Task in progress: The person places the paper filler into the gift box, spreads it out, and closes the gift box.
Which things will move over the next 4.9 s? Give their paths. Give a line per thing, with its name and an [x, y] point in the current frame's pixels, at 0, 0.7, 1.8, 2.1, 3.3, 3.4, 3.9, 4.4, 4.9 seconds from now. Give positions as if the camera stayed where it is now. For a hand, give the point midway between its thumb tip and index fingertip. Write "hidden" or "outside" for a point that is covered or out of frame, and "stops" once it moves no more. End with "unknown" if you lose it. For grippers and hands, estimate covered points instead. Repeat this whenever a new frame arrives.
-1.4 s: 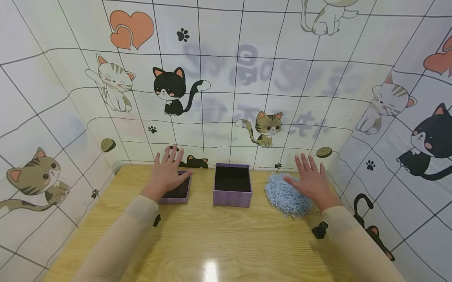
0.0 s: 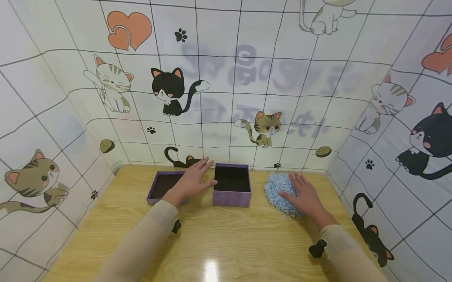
light blue shredded paper filler: [285, 194] [283, 193] [282, 194] [282, 191] [278, 182] [277, 181] [272, 175] [262, 169] [252, 168]
right hand: [288, 183] [287, 188] [289, 188] [290, 184] [285, 174] [284, 174] [280, 169] [269, 163] [259, 162]

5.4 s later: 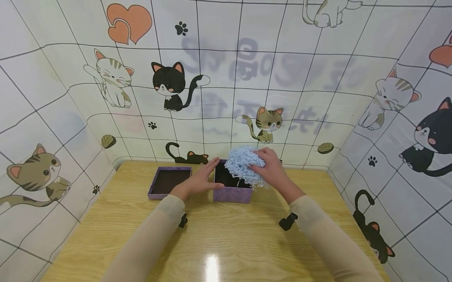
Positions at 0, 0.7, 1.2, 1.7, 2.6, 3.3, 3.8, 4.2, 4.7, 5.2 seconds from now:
light blue shredded paper filler: [245, 165] [235, 171] [232, 173] [229, 174] [228, 174] [232, 175] stops
right hand: [253, 160] [240, 164] [232, 166] [225, 168] [226, 176] [239, 170] [252, 175] [250, 177] [249, 180] [252, 183]

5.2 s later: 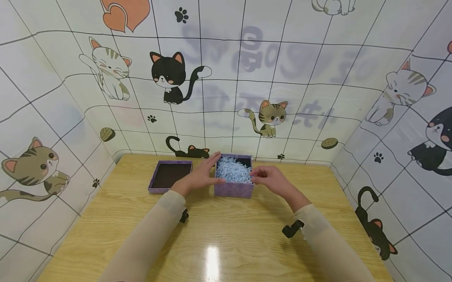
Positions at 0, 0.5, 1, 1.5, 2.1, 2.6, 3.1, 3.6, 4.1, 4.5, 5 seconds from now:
right hand: [253, 179] [253, 174] [242, 164] [235, 167] [232, 175] [233, 172] [241, 154] [238, 155] [239, 153] [241, 160] [237, 165]

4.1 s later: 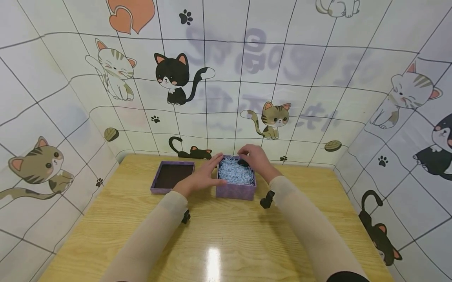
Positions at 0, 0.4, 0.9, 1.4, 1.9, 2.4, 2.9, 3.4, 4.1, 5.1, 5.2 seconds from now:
right hand: [241, 155] [243, 162] [239, 166] [231, 173] [232, 172] [229, 171] [226, 172] [236, 172] [232, 172] [230, 175] [229, 174]

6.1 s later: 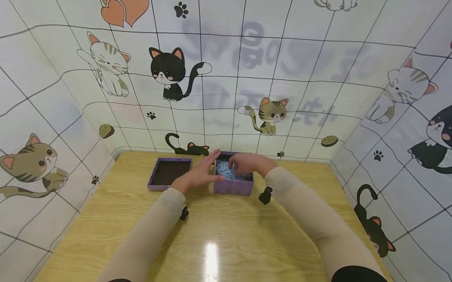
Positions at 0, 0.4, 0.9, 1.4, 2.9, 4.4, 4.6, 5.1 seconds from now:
right hand: [234, 173] [231, 173] [229, 170] [224, 173] [230, 169] stops

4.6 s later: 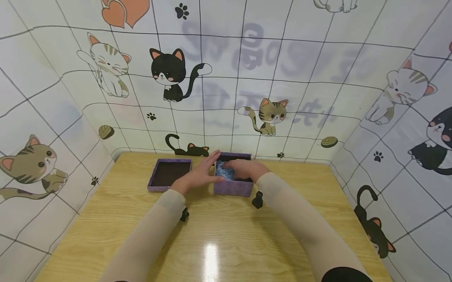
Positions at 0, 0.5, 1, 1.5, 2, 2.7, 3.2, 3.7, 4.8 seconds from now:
left hand: [225, 165] [226, 165] [225, 165] [226, 165] [226, 165] [202, 160] [171, 165] [158, 173] [161, 178]
right hand: [229, 173] [230, 170] [235, 166] [239, 166] [241, 166] [216, 164] [192, 171] [189, 175] [187, 176]

